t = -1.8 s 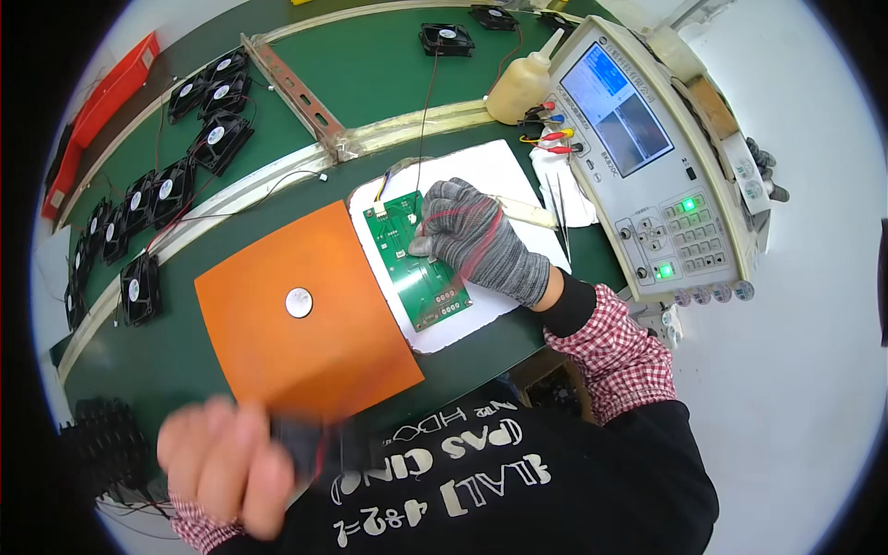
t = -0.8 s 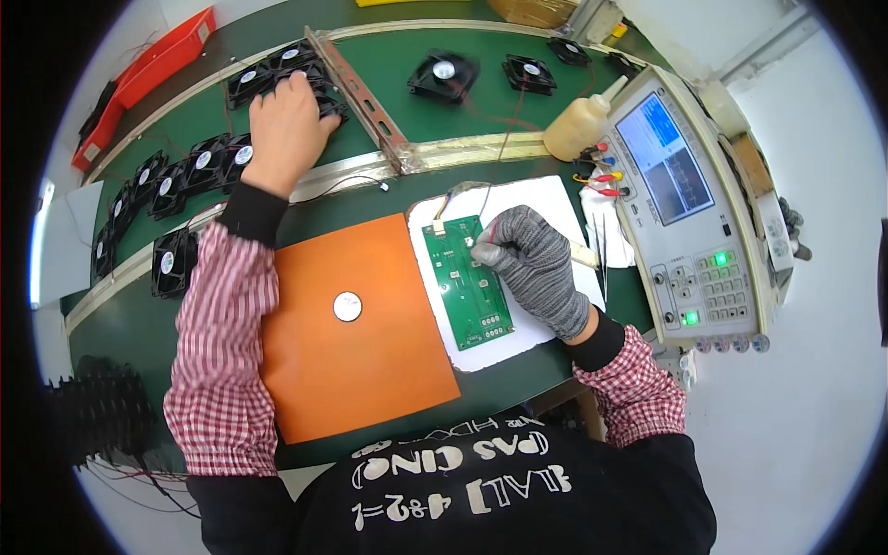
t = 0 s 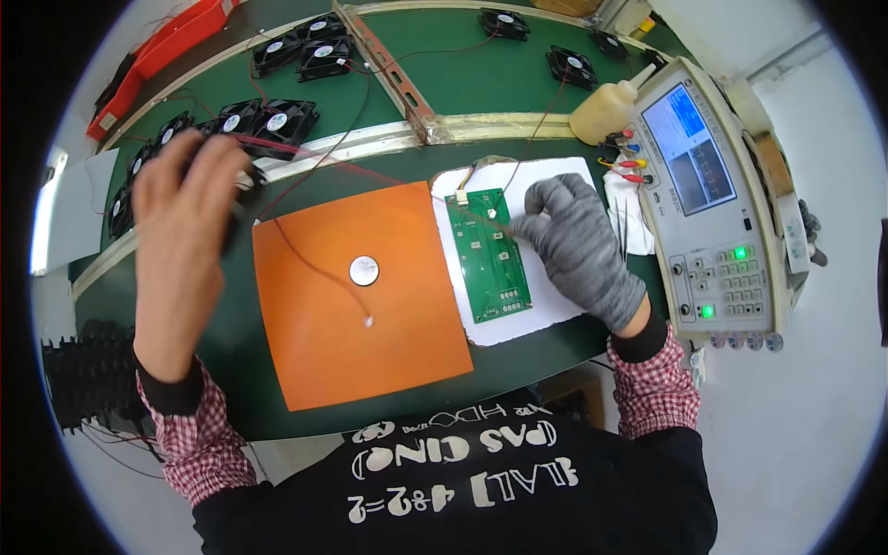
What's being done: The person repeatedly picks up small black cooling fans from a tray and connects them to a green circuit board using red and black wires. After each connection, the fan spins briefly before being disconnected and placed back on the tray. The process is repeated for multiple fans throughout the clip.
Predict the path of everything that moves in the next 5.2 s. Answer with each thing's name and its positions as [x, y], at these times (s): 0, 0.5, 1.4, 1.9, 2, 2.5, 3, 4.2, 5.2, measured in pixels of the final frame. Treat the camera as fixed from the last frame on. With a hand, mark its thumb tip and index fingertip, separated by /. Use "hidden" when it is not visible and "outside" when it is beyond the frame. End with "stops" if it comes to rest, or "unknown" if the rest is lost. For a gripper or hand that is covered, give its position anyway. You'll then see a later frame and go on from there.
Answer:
black cooling fan: [219, 187] [366, 299] [300, 510] [316, 485] [331, 494] [270, 406] [439, 177] [588, 42] [588, 42]
black cooling fan: [284, 125] [284, 125] [284, 125] [284, 125] [284, 125] [284, 125] hidden [336, 312] [361, 503]
left hand: [198, 214]/[232, 155] [345, 306]/[385, 294] [283, 528]/[250, 451] [323, 463]/[312, 396] [286, 450]/[235, 428] [200, 359]/[307, 355] [431, 236]/[455, 83] [312, 329]/[350, 303] [322, 463]/[304, 411]
right hand: [523, 242]/[512, 226] [500, 239]/[495, 227] [494, 246]/[487, 234] [493, 249]/[488, 238] [488, 249]/[485, 239] [493, 254]/[490, 241] [516, 217]/[513, 201] [500, 243]/[495, 229] [492, 250]/[485, 241]

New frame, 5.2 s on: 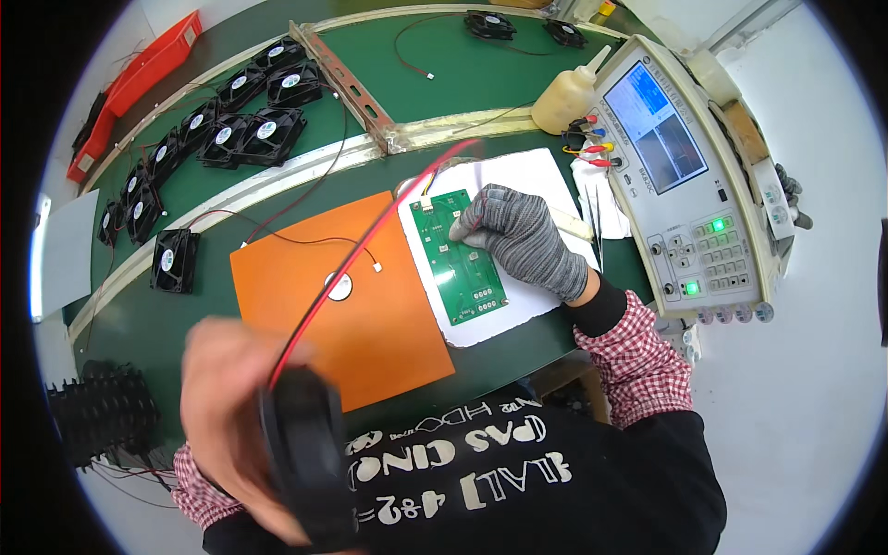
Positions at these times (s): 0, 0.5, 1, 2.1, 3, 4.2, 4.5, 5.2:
black cooling fan: [305, 455] [348, 428] [451, 28] [451, 28] [451, 28] hidden hidden hidden
black cooling fan: [271, 136] [271, 136] [269, 133] [178, 219] [340, 444] [495, 25] stops
black cooling fan: [226, 140] [226, 140] [226, 140] [226, 140] [226, 140] [403, 313] [168, 216] [343, 307]
left hand: [285, 430]/[268, 375] [359, 400]/[240, 436] [285, 143]/[280, 137] [194, 285]/[185, 284] [358, 465]/[319, 420] [402, 329]/[427, 265] [189, 230]/[132, 167] [366, 352]/[346, 253]
right hand: [466, 241]/[457, 232] [464, 244]/[456, 238] [476, 211]/[492, 153] [497, 223]/[489, 208] [468, 247]/[473, 233] [448, 287]/[413, 255] [502, 209]/[486, 197] [472, 244]/[466, 230]

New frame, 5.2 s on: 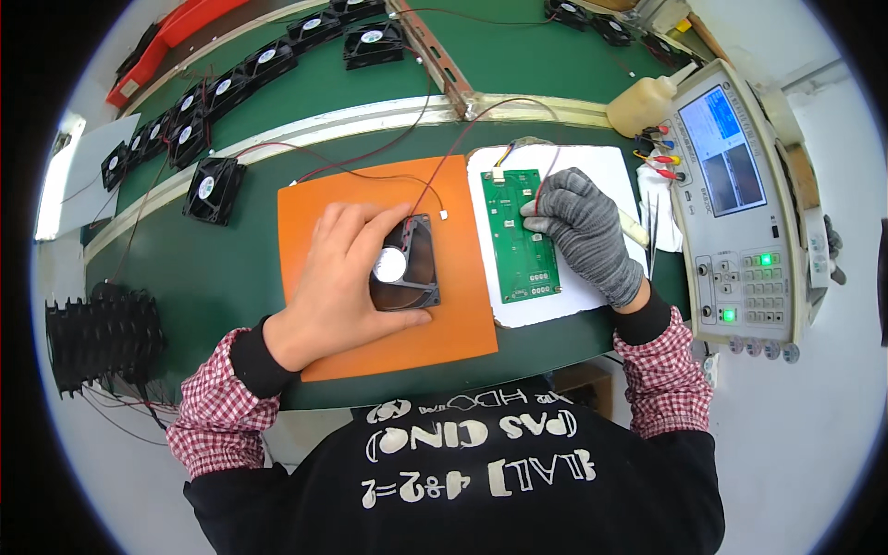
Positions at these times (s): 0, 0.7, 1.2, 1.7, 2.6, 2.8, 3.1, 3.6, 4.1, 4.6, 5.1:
black cooling fan: [398, 262] [418, 329] [598, 29] stops
black cooling fan: [375, 44] [375, 44] [431, 74] [257, 159] [404, 251] [367, 433] [302, 361] [566, 17] stops
black cooling fan: [214, 189] [214, 189] [214, 189] [214, 189] [214, 189] [214, 189] [214, 189] [214, 189] [405, 194] [423, 207] [453, 260]
left hand: [407, 314]/[410, 209] [448, 319]/[438, 194] [420, 112]/[414, 107] [266, 178]/[258, 203] [409, 291]/[408, 184] [349, 400]/[341, 334] [363, 369]/[363, 254] [311, 132]/[294, 82] [422, 232]/[421, 124] [431, 213]/[417, 157] [417, 276]/[426, 239]
right hand: [532, 226]/[530, 211] [525, 228]/[532, 213] [557, 196]/[579, 136] [538, 214]/[534, 198] [535, 219]/[524, 209] [527, 220]/[526, 206] [533, 223]/[536, 211] [559, 195]/[563, 174] [507, 266]/[496, 194] [533, 220]/[536, 208] [526, 224]/[537, 213]

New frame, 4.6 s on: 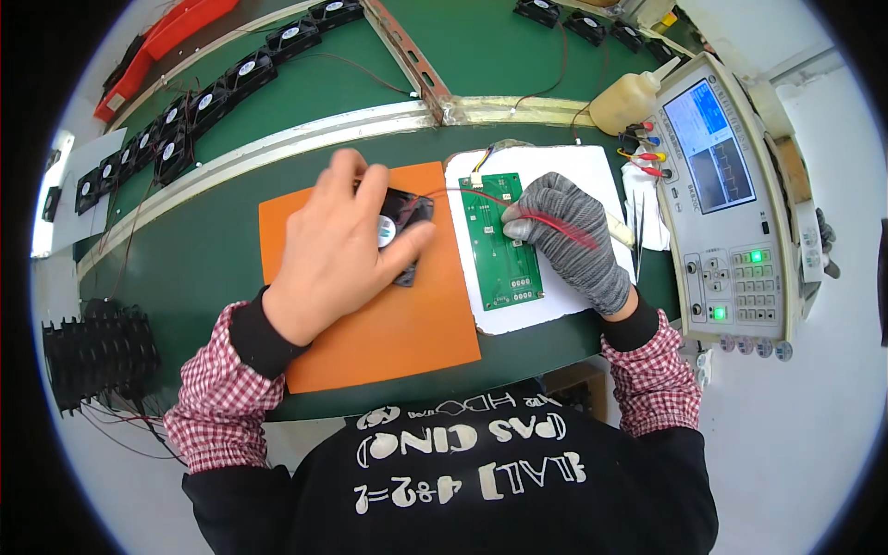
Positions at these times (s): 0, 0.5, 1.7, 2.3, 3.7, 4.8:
black cooling fan: [393, 236] [429, 315] outside stops
black cooling fan: [334, 11] [334, 11] [339, 15] hidden [280, 492] outside
black cooling fan: [293, 37] [293, 37] [293, 37] [293, 37] [293, 37] [401, 269]
left hand: [403, 235]/[383, 177] [391, 321]/[395, 289] [356, 29]/[324, 6] [378, 377]/[440, 366] [340, 502]/[391, 428] [334, 315]/[335, 314]
right hand: [511, 232]/[513, 218] [504, 236]/[515, 223] [516, 218]/[521, 200] [479, 293]/[443, 258] [514, 229]/[502, 217] [521, 265]/[496, 236]

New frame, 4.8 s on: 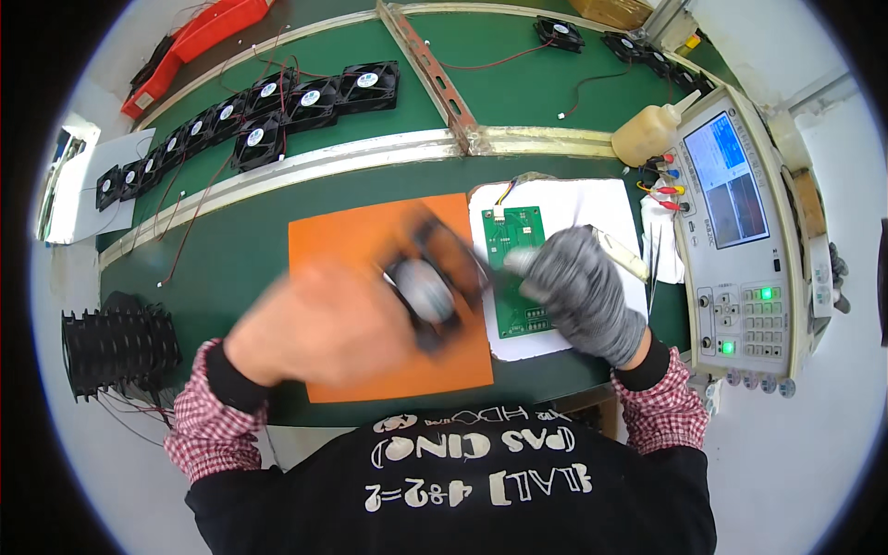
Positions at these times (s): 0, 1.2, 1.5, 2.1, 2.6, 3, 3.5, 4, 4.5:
black cooling fan: [427, 282] [285, 422] [356, 386] [573, 37] stops
black cooling fan: [369, 86] [369, 86] [369, 86] [520, 274] [333, 227] [405, 293] [417, 494] [495, 515] [591, 43]
black cooling fan: [314, 103] [314, 103] [314, 103] [314, 103] [314, 103] [314, 103] [314, 103] [314, 103] [370, 130]
left hand: [365, 316]/[366, 315] [346, 462]/[401, 393] [383, 378]/[349, 280] [493, 293]/[544, 254] [310, 240]/[349, 210] [394, 308]/[392, 226] [388, 493]/[379, 429] [387, 466]/[329, 454] [374, 172]/[397, 97]
right hand: [537, 288]/[514, 260] [526, 265]/[533, 252] [524, 264]/[529, 250] [544, 263]/[568, 195] [544, 256]/[534, 243] [540, 260]/[530, 248] [530, 264]/[523, 254] [534, 266]/[521, 262] [533, 258]/[539, 230]

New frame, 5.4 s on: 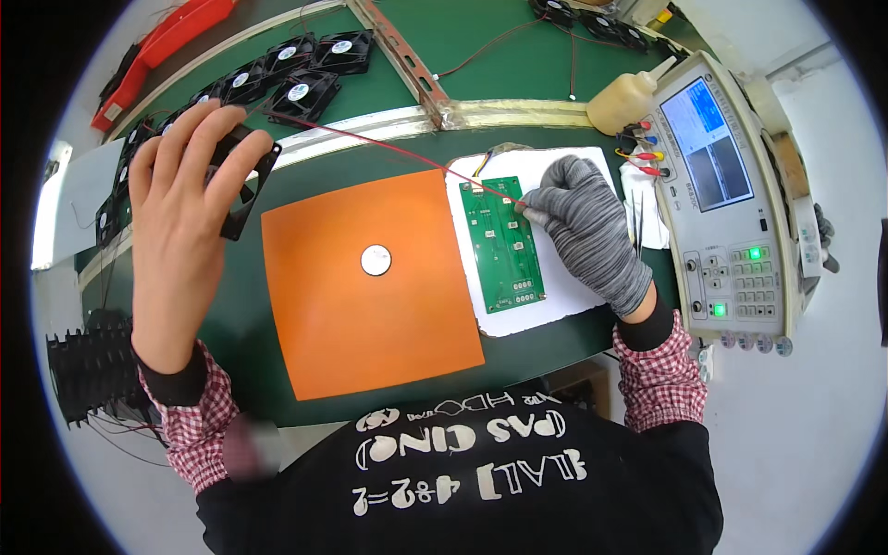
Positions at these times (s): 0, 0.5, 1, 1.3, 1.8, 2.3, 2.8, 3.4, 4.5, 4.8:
black cooling fan: [233, 180] [386, 250] [297, 370] [354, 360] outside outside outside hidden hidden hidden
black cooling fan: [301, 97] [301, 97] [301, 97] [301, 97] [320, 101] [239, 127] [400, 255] [277, 382] [537, 8] [537, 8]
black cooling fan: [343, 51] [343, 51] [343, 51] [343, 51] [343, 51] [343, 51] [343, 51] [343, 51] [398, 271] [346, 221]
left hand: [226, 198]/[252, 150] [396, 302]/[386, 196] [352, 439]/[350, 278] [411, 436]/[364, 276] [349, 113]/[323, 67] [267, 162]/[245, 72] [417, 321]/[408, 205] [327, 427]/[347, 339] [364, 311]/[416, 311] [325, 236]/[368, 212]
right hand: [530, 212]/[525, 202] [507, 232]/[514, 219] [509, 236]/[519, 220] [508, 235]/[513, 217] [539, 205]/[552, 170] [560, 215]/[545, 203] [516, 233]/[514, 218] [506, 234]/[518, 226] [516, 264]/[489, 234] [520, 224]/[517, 209]

